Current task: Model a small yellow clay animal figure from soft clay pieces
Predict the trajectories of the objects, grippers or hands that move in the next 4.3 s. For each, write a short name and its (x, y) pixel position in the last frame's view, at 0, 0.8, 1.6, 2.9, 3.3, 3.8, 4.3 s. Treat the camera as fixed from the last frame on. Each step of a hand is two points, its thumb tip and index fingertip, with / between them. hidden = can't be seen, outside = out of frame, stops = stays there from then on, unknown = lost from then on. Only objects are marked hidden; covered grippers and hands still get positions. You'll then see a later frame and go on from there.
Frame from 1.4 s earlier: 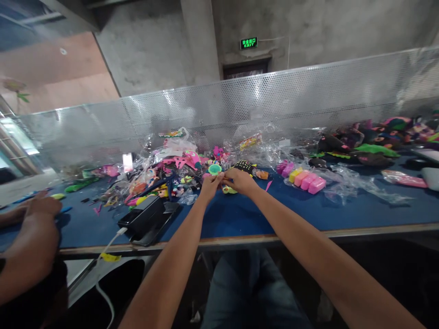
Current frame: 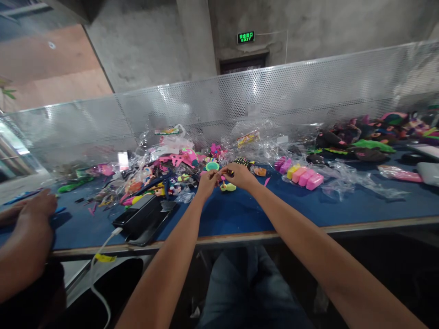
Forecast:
right hand: (225, 175)/(220, 173) (247, 174)/(244, 171) (242, 170)/(241, 175) (224, 177)/(218, 172) (224, 176)/(222, 175) (223, 175)/(219, 171) (223, 176)/(217, 172)

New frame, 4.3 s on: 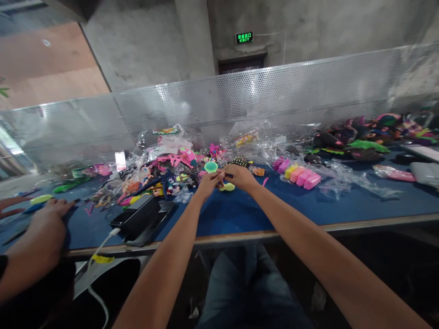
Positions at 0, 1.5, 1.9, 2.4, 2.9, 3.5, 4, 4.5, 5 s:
left hand: (226, 174)/(226, 180) (221, 170)/(222, 173) (223, 174)/(220, 171) (224, 173)/(223, 172) (225, 174)/(225, 175) (226, 174)/(227, 178) (225, 174)/(226, 180) stops
right hand: (222, 176)/(216, 171) (227, 174)/(221, 168) (238, 182)/(236, 182) (225, 178)/(221, 171) (224, 177)/(218, 173) (222, 177)/(217, 174) (221, 177)/(215, 173) stops

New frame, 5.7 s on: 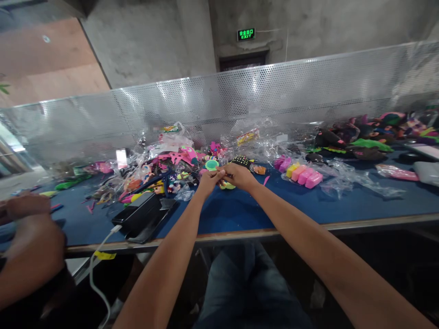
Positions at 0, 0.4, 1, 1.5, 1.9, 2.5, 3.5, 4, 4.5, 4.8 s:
small orange clay piece: (222, 170) (219, 167) hidden hidden hidden (233, 187) (223, 165) (225, 166) (217, 167) (216, 167)
left hand: (225, 171)/(224, 180) (222, 168)/(224, 171) (219, 166)/(219, 158) (220, 188)/(228, 168) (214, 188)/(222, 168) (216, 175)/(230, 172) (225, 166)/(224, 164) (227, 168)/(227, 169) (223, 167)/(221, 164) (221, 165)/(221, 166)
right hand: (220, 177)/(215, 171) (222, 175)/(215, 164) (227, 153)/(222, 147) (213, 179)/(224, 147) (202, 207)/(229, 162) (224, 154)/(222, 153) (228, 167)/(223, 165) (228, 170)/(223, 169) (245, 178)/(243, 177) (246, 183)/(241, 181)

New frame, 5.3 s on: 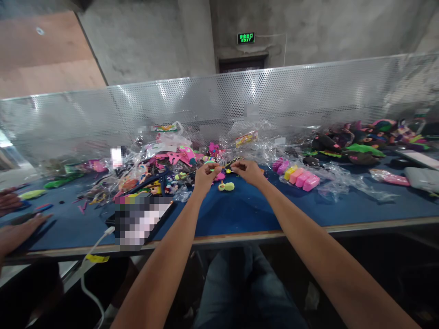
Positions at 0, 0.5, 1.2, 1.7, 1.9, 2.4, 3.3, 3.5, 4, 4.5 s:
left hand: (222, 168)/(219, 165) (224, 170)/(221, 165) (226, 171)/(225, 168) (225, 171)/(224, 168) (225, 169)/(225, 169) (226, 171)/(225, 177) (225, 170)/(225, 175) (226, 170)/(227, 174) (227, 171)/(226, 177) (226, 171)/(225, 178)
right hand: (233, 169)/(231, 169) (225, 171)/(224, 169) (224, 172)/(225, 170) (226, 170)/(224, 168) (225, 172)/(223, 169) stops

